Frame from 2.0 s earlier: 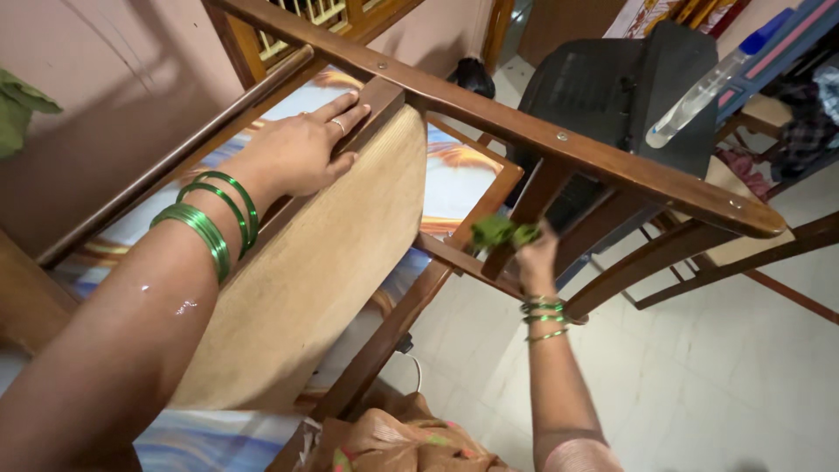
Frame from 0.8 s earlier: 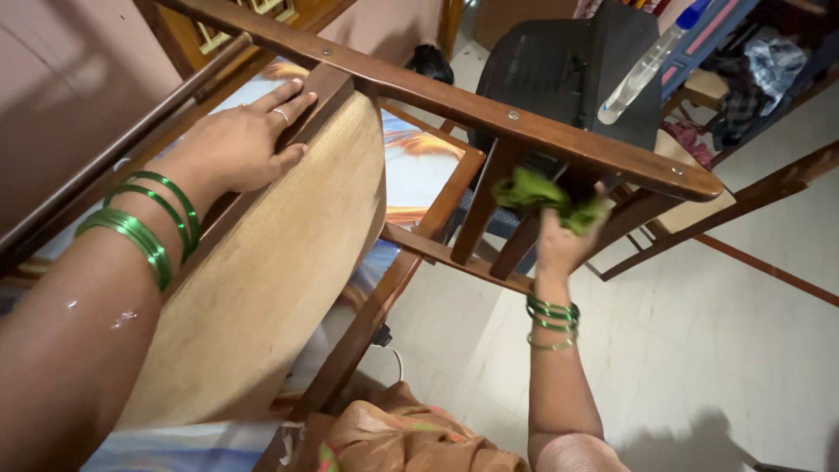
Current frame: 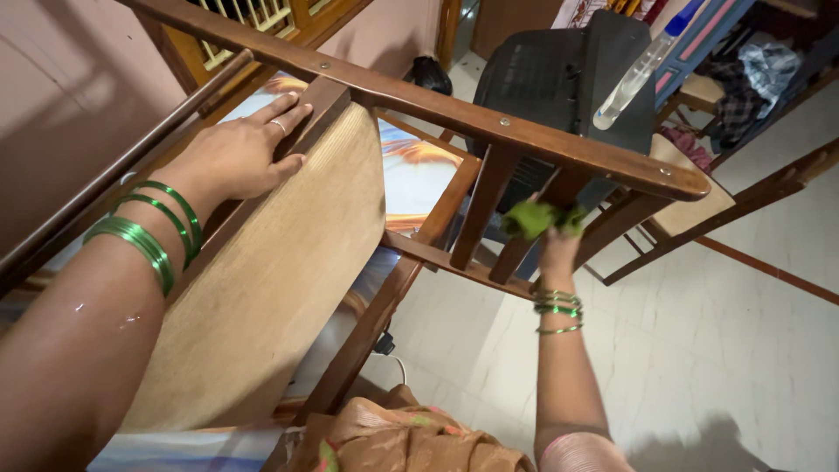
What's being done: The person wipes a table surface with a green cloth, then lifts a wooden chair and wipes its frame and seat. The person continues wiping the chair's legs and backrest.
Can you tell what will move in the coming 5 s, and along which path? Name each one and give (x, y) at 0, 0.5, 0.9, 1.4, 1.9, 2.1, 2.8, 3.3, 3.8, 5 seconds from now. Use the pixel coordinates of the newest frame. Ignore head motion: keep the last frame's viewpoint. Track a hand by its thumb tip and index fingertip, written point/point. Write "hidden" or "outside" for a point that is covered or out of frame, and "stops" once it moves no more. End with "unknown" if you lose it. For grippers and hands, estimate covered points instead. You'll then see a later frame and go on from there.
green cloth: (540, 218) (536, 210) (508, 255) (533, 179) (492, 258) (525, 201) (506, 253) (546, 185) (488, 283) (403, 239)
left hand: (298, 162)/(304, 103) (298, 160)/(302, 104) (295, 160)/(298, 102) (297, 158)/(299, 103) (296, 159)/(297, 103) (296, 157)/(298, 102) (298, 163)/(299, 109) (299, 165)/(301, 107) (300, 171)/(302, 116) (380, 257)/(375, 223)
right hand: (543, 229)/(552, 220) (552, 214)/(561, 201) (517, 251)/(524, 242) (544, 184)/(581, 165) (490, 250)/(511, 239) (526, 198)/(546, 188) (493, 249)/(516, 254) (549, 173)/(579, 158) (487, 273)/(509, 276) (436, 210)/(425, 196)

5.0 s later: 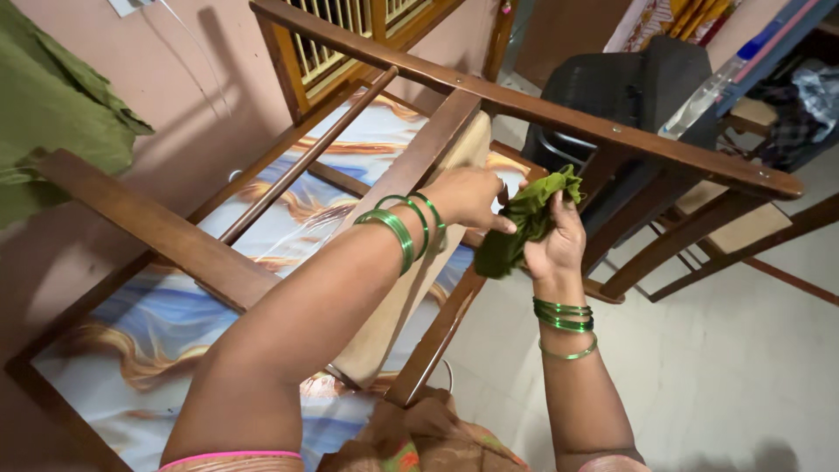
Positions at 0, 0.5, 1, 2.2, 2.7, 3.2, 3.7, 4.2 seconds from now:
green cloth: (527, 218) (530, 227) (498, 235) (731, 214) (698, 220) (714, 204) (615, 274) (698, 214)
left hand: (508, 233)/(497, 206) (517, 237)/(507, 210) (510, 213)/(500, 200) (477, 171)/(486, 130) (481, 173)/(482, 141) (483, 174)/(484, 142) (477, 165)/(488, 119) (473, 159)/(485, 88)
right hand: (559, 193)/(550, 181) (567, 201)/(556, 187) (555, 216)/(574, 203) (719, 199)/(786, 195) (674, 231)/(731, 199) (686, 191)/(738, 184) (597, 267)/(618, 262) (673, 204)/(699, 196)

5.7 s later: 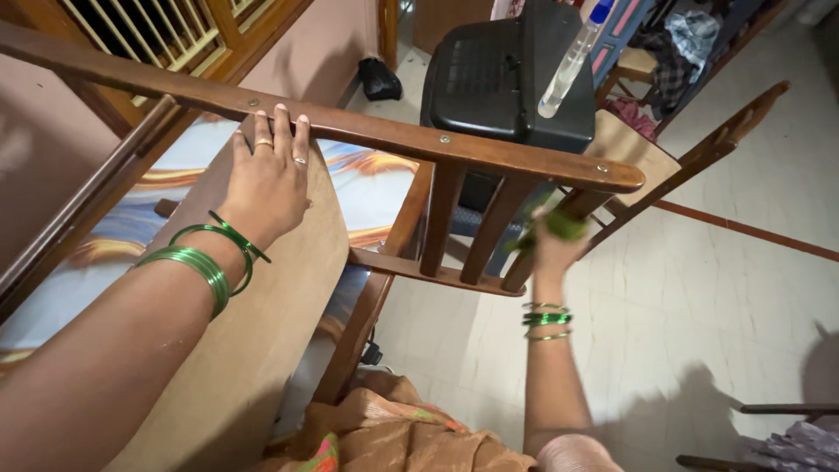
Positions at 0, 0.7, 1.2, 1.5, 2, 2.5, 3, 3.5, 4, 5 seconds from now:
green cloth: (553, 227) (516, 277) (561, 220) (519, 278) (594, 199) (522, 269) (586, 199) (517, 268) (565, 218) (478, 288)
left hand: (309, 201)/(297, 116) (310, 201)/(296, 118) (309, 207)/(295, 123) (313, 206)/(300, 123) (316, 203)/(300, 120) (310, 196)/(299, 116) (296, 180)/(298, 116) (303, 185)/(299, 118) (312, 200)/(299, 122) (307, 192)/(298, 119)
right hand: (532, 214)/(578, 210) (500, 267)/(528, 266) (538, 200)/(582, 195) (499, 273)/(528, 273) (562, 185)/(601, 168) (501, 263)/(526, 264) (555, 184)/(595, 168) (501, 266)/(520, 257) (541, 205)/(581, 193) (488, 295)/(487, 274)

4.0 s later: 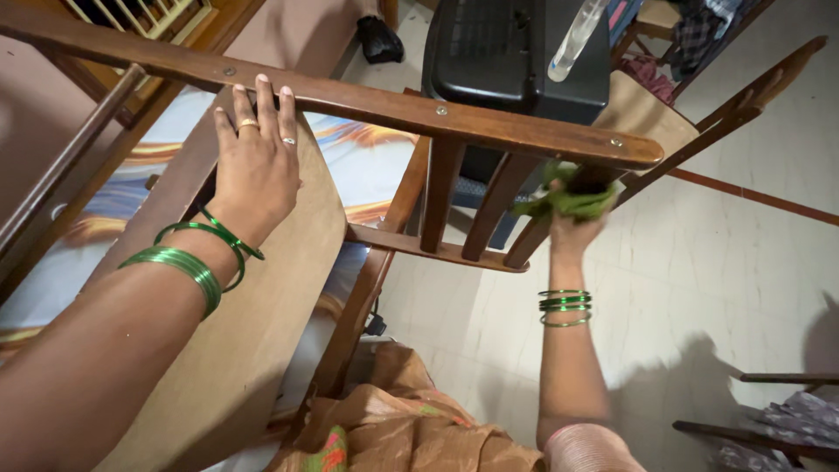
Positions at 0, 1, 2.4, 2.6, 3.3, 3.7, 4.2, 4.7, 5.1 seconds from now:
green cloth: (572, 199) (476, 267) (475, 275) (475, 271) (479, 275) (473, 271) (475, 272) (475, 274) (439, 242)
left hand: (299, 177)/(281, 90) (293, 168)/(280, 87) (305, 173)/(296, 88) (301, 169)/(296, 89) (294, 159)/(298, 92) (290, 153)/(294, 89) stops
right hand: (546, 184)/(590, 172) (487, 275)/(486, 253) (486, 275)/(488, 247) (489, 275)/(490, 246) (495, 272)/(494, 244) (488, 271)/(489, 242) (490, 271)/(491, 242) (490, 273)/(489, 246) (450, 250)/(449, 236)

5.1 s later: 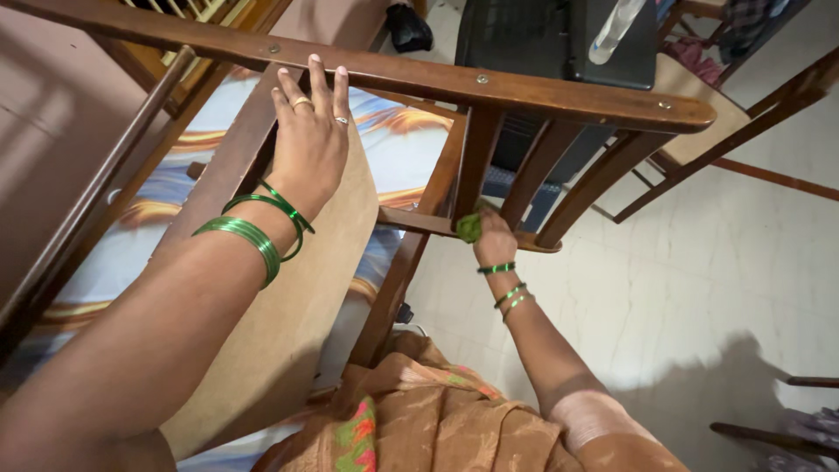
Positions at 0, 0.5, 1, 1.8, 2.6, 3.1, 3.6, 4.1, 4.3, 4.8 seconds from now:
green cloth: (472, 226) (466, 243) (462, 245) (422, 247) (412, 221) (423, 219) (416, 217) (429, 219) (434, 218) (475, 163)
left hand: (329, 131)/(335, 68) (327, 136)/(335, 70) (330, 126)/(337, 66) (332, 129)/(340, 67) (333, 134)/(331, 69) (332, 135)/(331, 68) (332, 133)/(333, 70) (332, 129)/(333, 68) (333, 127)/(335, 66) (329, 149)/(312, 53)
right hand: (483, 233)/(481, 219) (480, 237)/(480, 214) (473, 246)/(474, 216) (435, 248)/(436, 238) (386, 230)/(381, 204) (395, 222)/(391, 202) (392, 221)/(385, 198) (407, 224)/(403, 200) (421, 227)/(411, 203) (503, 174)/(491, 145)

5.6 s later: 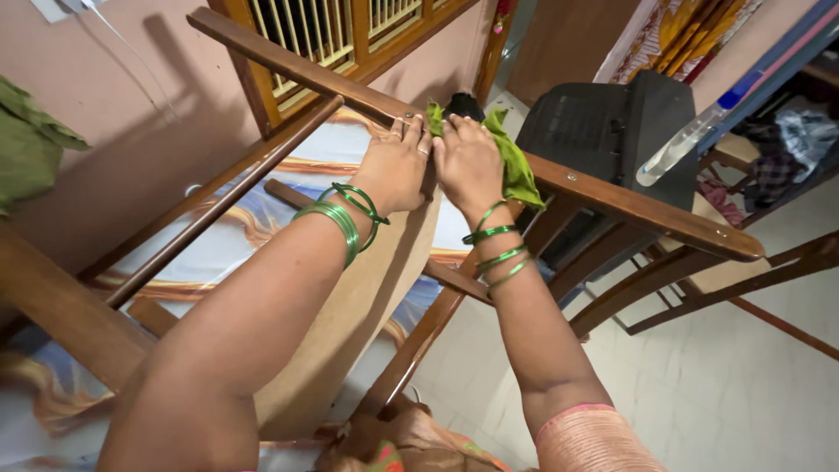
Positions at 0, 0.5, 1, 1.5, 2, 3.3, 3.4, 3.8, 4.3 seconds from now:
green cloth: (505, 157) (685, 211) (522, 168) (659, 194) (524, 167) (670, 207) (706, 217) (697, 271) (700, 255)
right hand: (438, 142)/(448, 126) (664, 226)/(675, 219) (466, 158)/(478, 151) (647, 209)/(644, 201) (452, 146)/(464, 119) (633, 208)/(650, 196) (674, 223)/(694, 209) (643, 263)/(694, 269) (652, 246)/(718, 259)

